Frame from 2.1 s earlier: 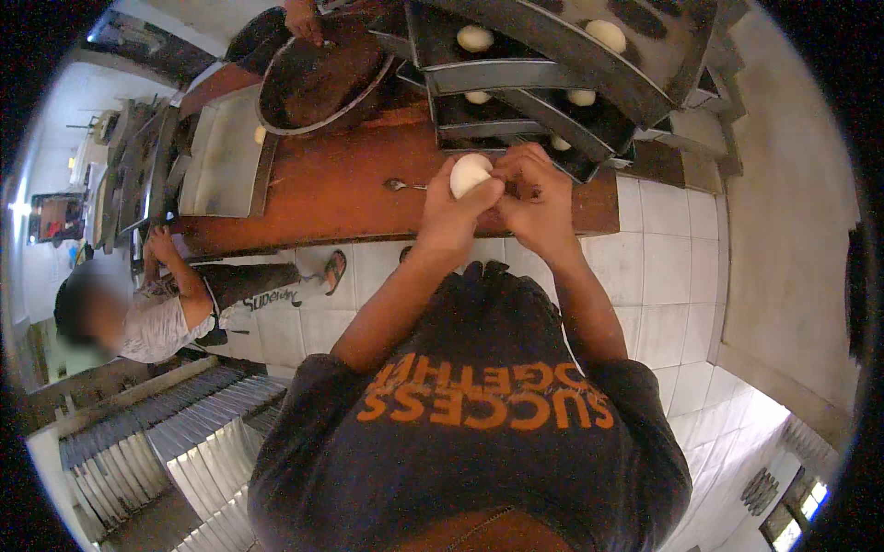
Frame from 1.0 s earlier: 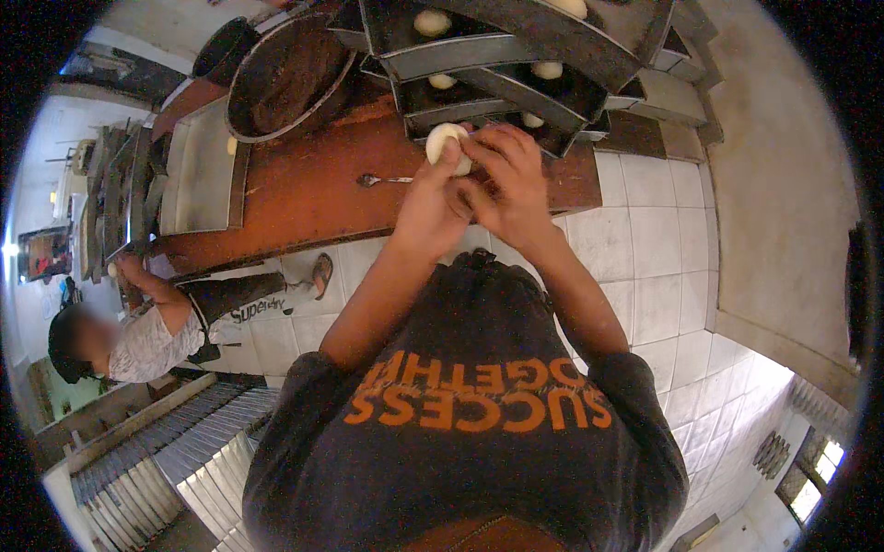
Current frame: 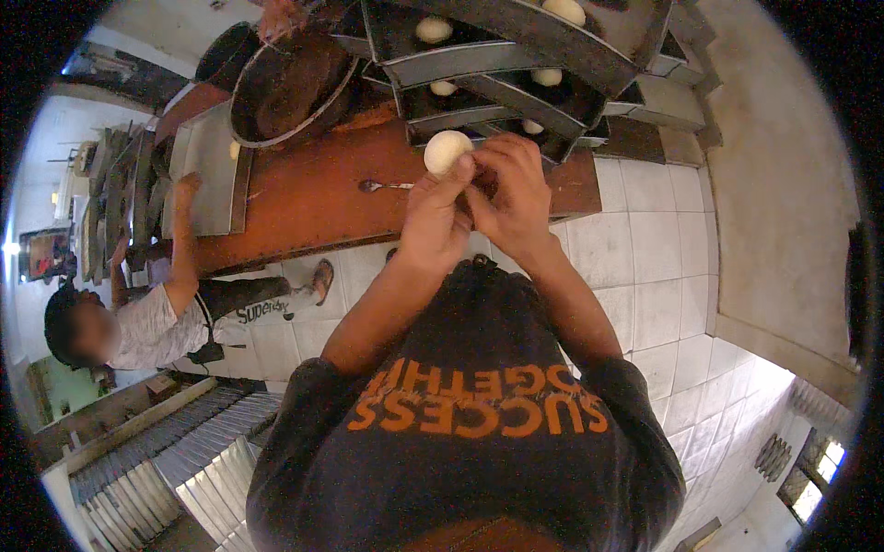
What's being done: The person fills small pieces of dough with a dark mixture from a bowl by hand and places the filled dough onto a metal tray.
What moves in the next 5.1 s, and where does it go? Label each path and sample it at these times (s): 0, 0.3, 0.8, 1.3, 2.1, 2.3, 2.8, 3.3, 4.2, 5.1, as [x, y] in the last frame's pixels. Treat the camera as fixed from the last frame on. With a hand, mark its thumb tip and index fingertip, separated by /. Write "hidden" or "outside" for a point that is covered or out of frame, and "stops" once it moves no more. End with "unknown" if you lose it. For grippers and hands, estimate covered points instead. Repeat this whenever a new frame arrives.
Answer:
pale dough ball: [447, 153] [438, 152] [510, 158] [470, 157] outside [598, 0] [604, 6] stops
pale dough ball: [233, 149] [233, 149] [233, 149] [233, 149] [233, 149] [233, 149] [233, 149] [219, 153] [304, 209] [312, 189]
small metal spoon: [385, 185] [385, 185] [385, 185] [385, 185] [385, 185] [385, 185] [385, 185] [377, 172] [318, 85] [375, 163]
left hand: [470, 164]/[470, 149] [464, 177]/[456, 141] [488, 160]/[502, 151] [459, 160]/[448, 120] [371, 201]/[369, 195] [354, 205]/[353, 202] [242, 169]/[241, 170] [232, 155]/[241, 150] [329, 219]/[327, 215] [329, 197]/[335, 195]
right hand: [477, 175]/[481, 157] [498, 189]/[504, 170] [539, 142]/[517, 132] [502, 136]/[477, 131] [617, 3]/outside [625, 8]/outside [413, 187]/[412, 172] [413, 194]/[415, 181] [340, 87]/[336, 82] [389, 166]/[393, 162]

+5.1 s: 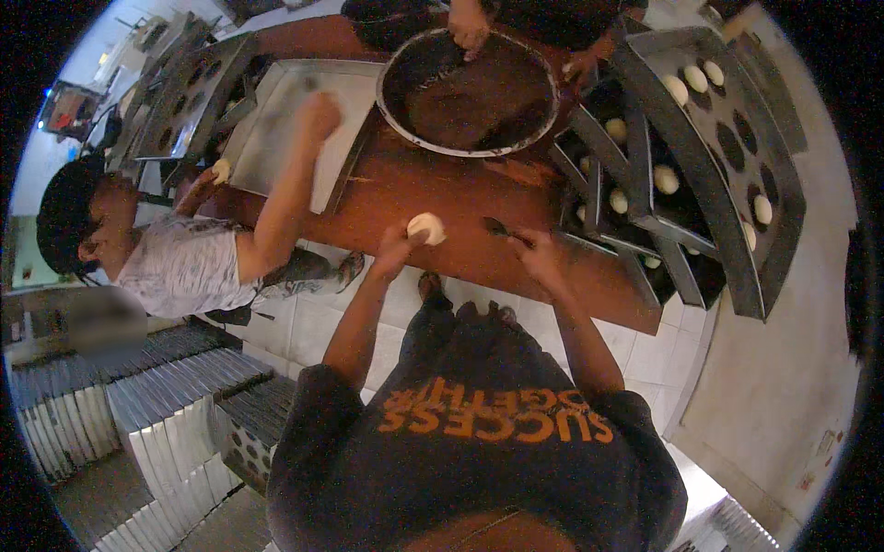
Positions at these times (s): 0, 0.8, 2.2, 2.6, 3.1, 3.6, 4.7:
pale dough ball: [425, 229] [417, 201] [450, 188] [499, 242] [593, 278] [651, 320] [674, 323]
small metal spoon: [507, 233] [497, 223] [518, 238] [531, 239] [545, 240] stops
left hand: [428, 236]/[429, 231] [401, 202]/[410, 195] [433, 189]/[446, 181] [480, 239]/[494, 233] [573, 287]/[595, 272] [663, 333]/[664, 315] [686, 340]/[685, 332]
right hand: [512, 237]/[514, 231] [506, 232]/[502, 214] [524, 253]/[521, 237] [525, 234]/[522, 229] [607, 300]/[611, 283] [655, 348]/[679, 335] [669, 355]/[691, 346]

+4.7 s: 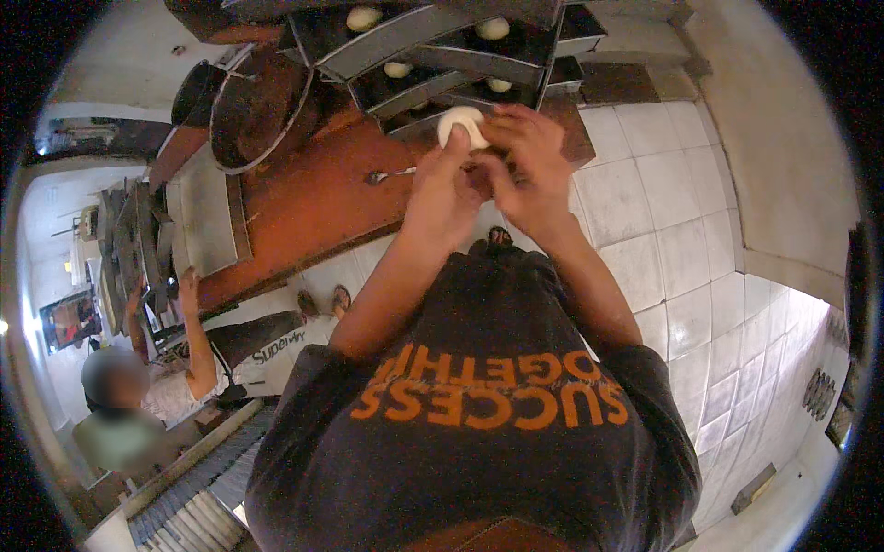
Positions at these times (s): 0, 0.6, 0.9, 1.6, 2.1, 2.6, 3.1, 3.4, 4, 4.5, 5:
pale dough ball: [461, 128] [468, 101] [410, 124] [404, 131] [662, 118] [662, 89] [721, 118] [732, 136] [645, 127] hidden outside
left hand: [467, 133]/[486, 125] [469, 101]/[486, 100] [410, 123]/[432, 121] [404, 135]/[424, 128] [666, 123]/[667, 121] [663, 101]/[653, 90] [704, 121]/[717, 108] [723, 139]/[742, 137] [611, 114]/[569, 76] [427, 168]/[417, 161] [398, 193]/[392, 186]
right hand: [482, 167]/[488, 133] [491, 127]/[489, 103] [431, 144]/[427, 125] [424, 152]/[418, 134] [672, 140]/[685, 122] [678, 118]/[688, 104] [728, 111]/[716, 96] [739, 130]/[721, 118] [665, 111]/[632, 114] outside outside

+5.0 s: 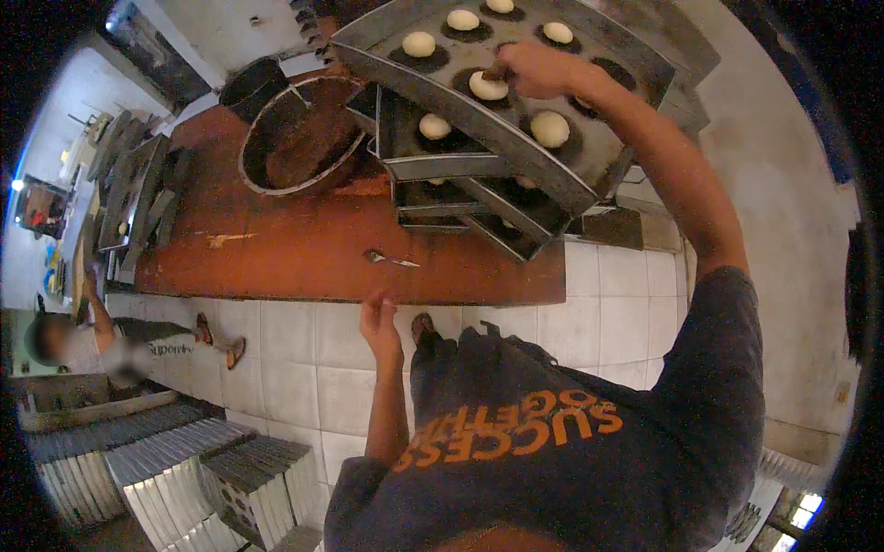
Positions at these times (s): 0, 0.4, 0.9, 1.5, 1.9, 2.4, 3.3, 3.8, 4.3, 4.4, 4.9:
pale dough ball: [488, 86] [497, 79] [497, 79] [480, 73] [413, 32] stops
pale dough ball: hidden hidden hidden hidden hidden hidden hidden [278, 300] [318, 285] [319, 287] [293, 261]
small metal spoon: [391, 258] [391, 258] [391, 258] [391, 258] [391, 258] [391, 258] [393, 244] [304, 145] [312, 146] [303, 138] [332, 170]
left hand: [387, 299]/[384, 289] [411, 286]/[408, 274] [488, 73]/[468, 61] [505, 54]/[472, 55] [422, 219]/[410, 207] [352, 314]/[349, 307] [255, 234]/[250, 235] [271, 303]/[275, 289] [320, 293]/[316, 287] [324, 296]/[319, 290] [295, 259]/[301, 254]
right hand: [526, 76]/[490, 70] [597, 56]/[589, 29] [612, 342]/[614, 337] [605, 396]/[603, 404] [622, 344]/[617, 351] [455, 289]/[457, 283] [395, 248]/[395, 230] [308, 147]/[306, 142] [320, 151]/[315, 144] [313, 147]/[308, 140] [340, 176]/[337, 169]

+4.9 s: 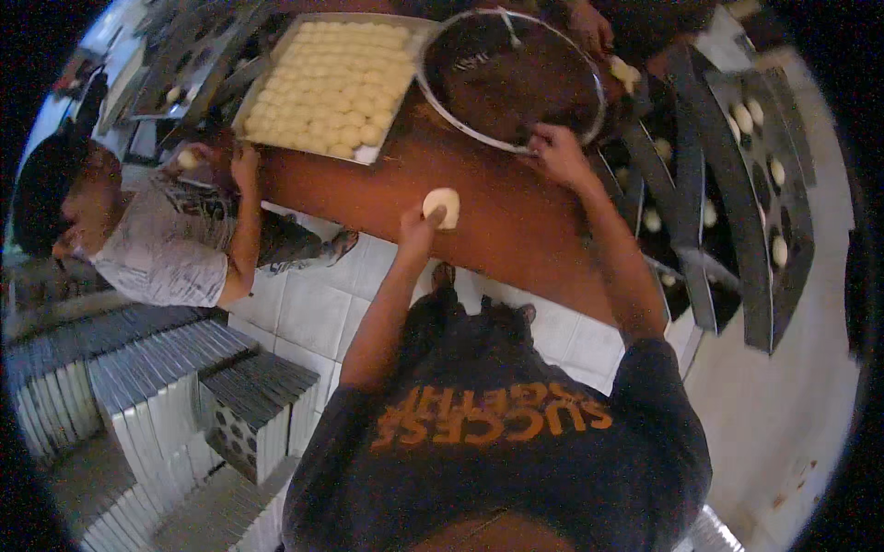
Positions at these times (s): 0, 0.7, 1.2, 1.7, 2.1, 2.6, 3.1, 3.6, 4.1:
pale dough ball: [441, 208] [495, 215] [519, 227] [576, 255] [597, 244] [631, 278] [638, 287] [641, 289] [647, 317]
small metal spoon: [530, 135] [554, 249] stops
left hand: [447, 208]/[450, 203] [486, 207]/[493, 204] [500, 216]/[519, 219] [572, 235]/[571, 229] [600, 234]/[593, 231] [642, 270]/[633, 259] [648, 288]/[646, 283] [650, 291]/[650, 288] [655, 323]/[651, 316]
right hand: [534, 145]/[528, 133] [549, 262]/[548, 245] [532, 235]/[536, 223] [579, 260]/[591, 245] [601, 265]/[615, 250] [639, 293]/[650, 285] [629, 309]/[650, 297] [636, 310]/[652, 302] [647, 331]/[659, 326]

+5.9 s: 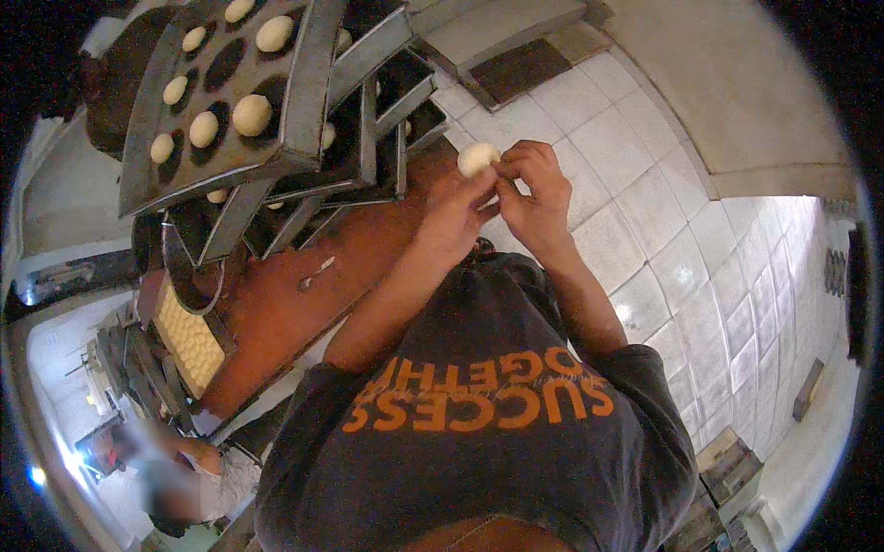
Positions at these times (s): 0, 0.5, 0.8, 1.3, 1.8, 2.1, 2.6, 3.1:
pale dough ball: [478, 160] [482, 178] [475, 227] [427, 247] [415, 246] [408, 226] outside outside
left hand: [485, 168]/[492, 158] [496, 193]/[487, 172] [461, 240]/[465, 199] [424, 269]/[412, 253] [428, 269]/[402, 260] [353, 266]/[334, 263] [309, 291]/[303, 286] [312, 295]/[312, 293]
right hand: [493, 183]/[496, 164] [502, 205]/[512, 191] [497, 210]/[484, 187] [448, 213]/[420, 231] [427, 216]/[405, 233] [414, 208]/[402, 217] outside outside

